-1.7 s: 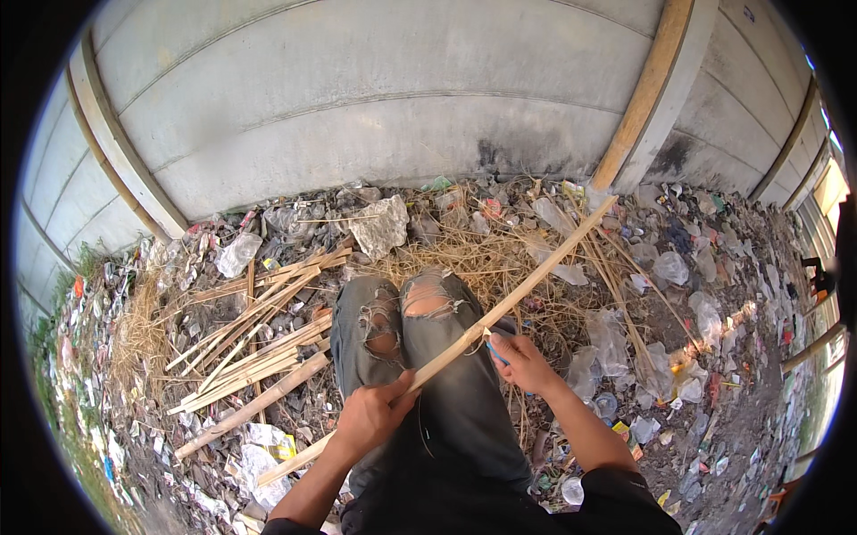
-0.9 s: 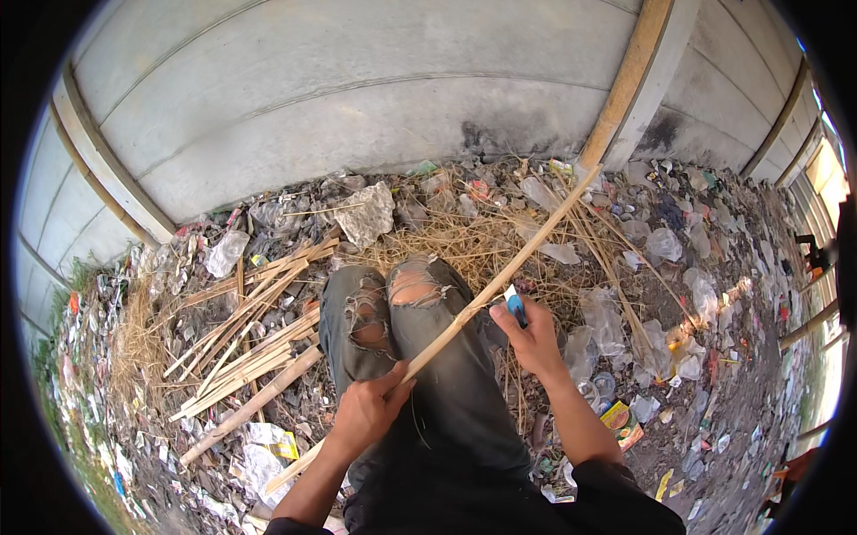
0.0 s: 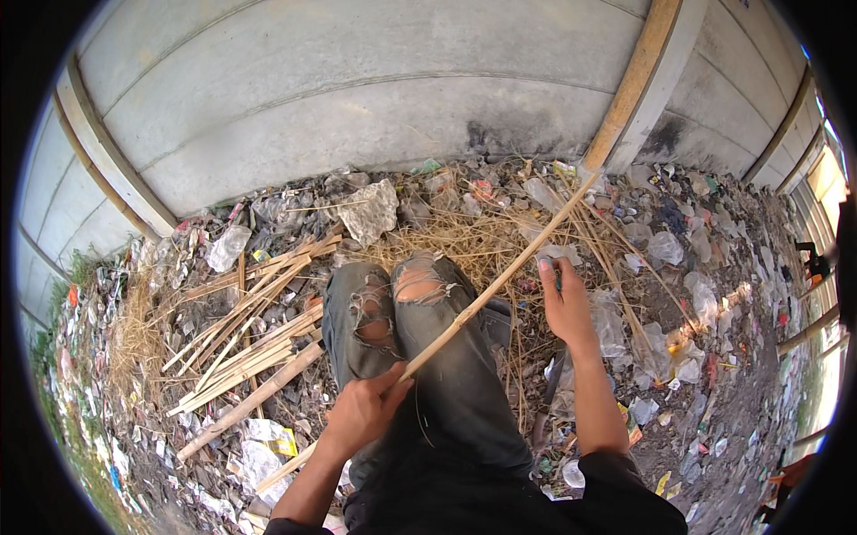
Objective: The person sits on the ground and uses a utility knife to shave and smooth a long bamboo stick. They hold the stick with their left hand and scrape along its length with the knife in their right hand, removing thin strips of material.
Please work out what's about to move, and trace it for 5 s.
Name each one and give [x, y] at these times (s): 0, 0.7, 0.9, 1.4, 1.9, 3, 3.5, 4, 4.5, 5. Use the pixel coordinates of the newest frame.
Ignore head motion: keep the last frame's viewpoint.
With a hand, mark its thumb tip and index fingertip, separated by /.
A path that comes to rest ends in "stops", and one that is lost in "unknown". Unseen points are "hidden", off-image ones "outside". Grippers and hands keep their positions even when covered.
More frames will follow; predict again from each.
blue utility knife: [553, 273] [495, 309] [537, 260] [478, 316] [481, 345] [485, 316] [496, 305] [496, 302] [520, 335] [538, 300]
left hand: [408, 386]/[400, 369] [406, 384]/[400, 364] [406, 386]/[398, 366] [406, 384]/[398, 366] [410, 385]/[403, 371] [419, 385]/[408, 360] [424, 385]/[412, 362] [422, 385]/[411, 362] [431, 381]/[420, 356] [418, 389]/[403, 360]
right hand: [538, 264]/[543, 279] [493, 302]/[503, 318] [520, 262]/[524, 289] [473, 312]/[482, 325] [467, 322]/[479, 356] [483, 313]/[491, 325] [492, 303]/[498, 320] [495, 300]/[498, 319] [520, 308]/[514, 343] [540, 283]/[530, 308]

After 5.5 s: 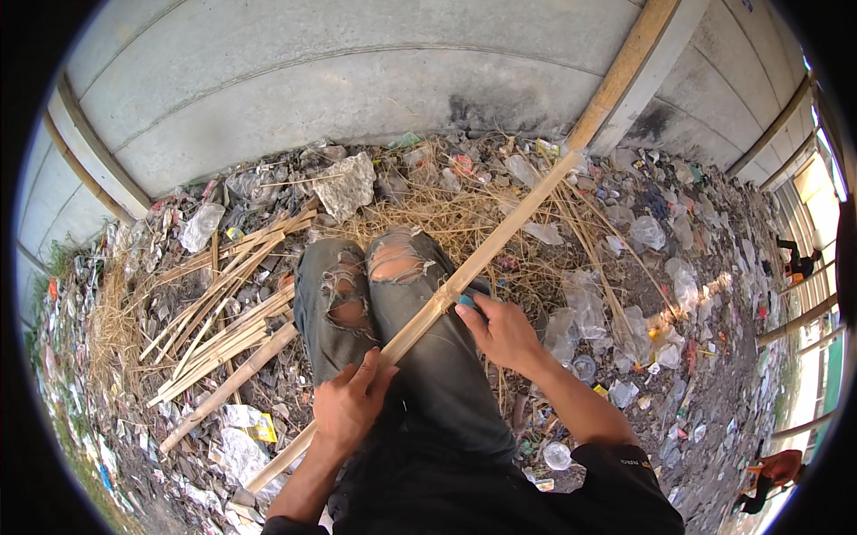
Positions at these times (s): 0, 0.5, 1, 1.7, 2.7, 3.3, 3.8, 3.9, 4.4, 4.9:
long bamboo strip: [426, 317] [407, 308] [407, 325] [375, 346] [400, 330] [363, 369] [360, 362] [365, 361] [397, 337] [401, 334]
blue utility knife: [467, 302] [458, 281] [526, 249] [594, 219] [444, 316] [593, 234] [564, 252] [547, 258] [442, 326] [442, 312]
left hand: [393, 372]/[376, 349] [375, 364]/[359, 342] [358, 395]/[344, 374] [310, 425]/[299, 405] [338, 402]/[326, 382] [299, 436]/[290, 419] [295, 427]/[299, 427] [301, 424]/[304, 422] [338, 402]/[333, 398] [346, 400]/[344, 396]
right hand: [461, 311]/[473, 314] [453, 282]/[469, 283] [519, 252]/[526, 262] [588, 217]/[587, 235] [439, 325]/[460, 326] [590, 226]/[588, 240] [558, 247]/[562, 265] [535, 249]/[545, 276] [434, 332]/[465, 339] [433, 319]/[466, 327]

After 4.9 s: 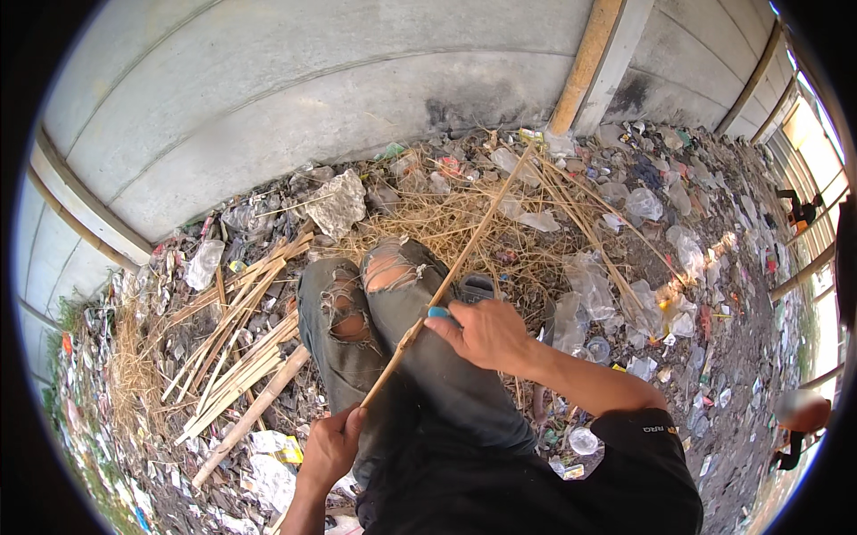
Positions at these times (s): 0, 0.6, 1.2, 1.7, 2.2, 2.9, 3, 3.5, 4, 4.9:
long bamboo strip: [406, 341] [403, 345] [387, 351] [376, 364] [373, 365] [391, 359] [397, 352] [406, 339] [415, 329] [432, 311]
blue utility knife: [442, 314] [486, 252] [467, 285] [581, 192] [524, 219] [547, 225] [541, 218] [487, 242] [441, 307] [467, 298]
left hand: [361, 411]/[359, 408] [352, 419]/[348, 410] [324, 431]/[319, 415] [312, 437]/[308, 423] [314, 436]/[305, 420] [337, 434]/[332, 419] [341, 427]/[335, 411] [361, 418]/[351, 405] [374, 403]/[364, 393] [403, 367]/[390, 357]
right hand: [433, 322]/[468, 325] [476, 257]/[500, 271] [458, 293]/[486, 298] [576, 191]/[577, 206] [522, 218]/[529, 239] [540, 219]/[539, 243] [539, 214]/[539, 239] [484, 240]/[489, 264] [449, 294]/[460, 311] [469, 284]/[477, 313]

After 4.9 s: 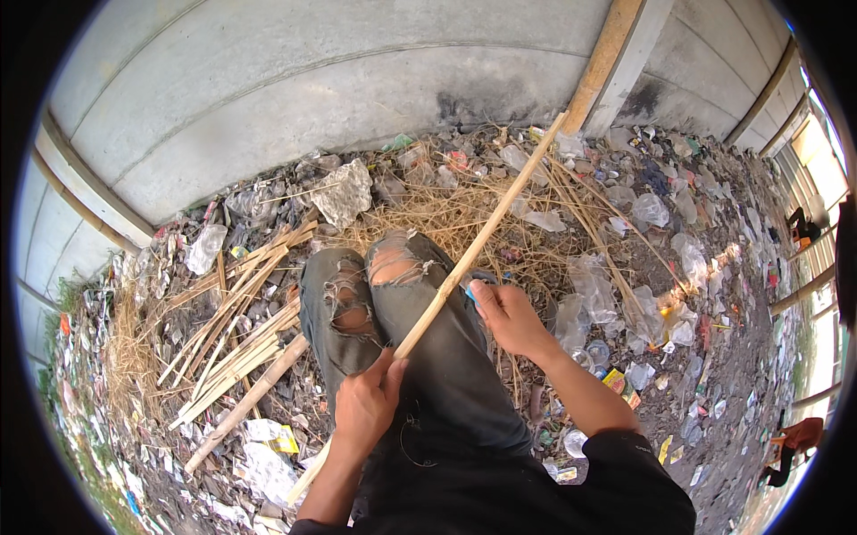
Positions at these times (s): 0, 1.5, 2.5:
long bamboo strip: [437, 306] [404, 340] [380, 358]
blue utility knife: [473, 296] [538, 225] [468, 313]
left hand: [404, 363]/[391, 352] [357, 415]/[338, 395] [323, 434]/[308, 417]
right hand: [475, 281]/[482, 310] [513, 211]/[518, 226] [469, 303]/[490, 308]

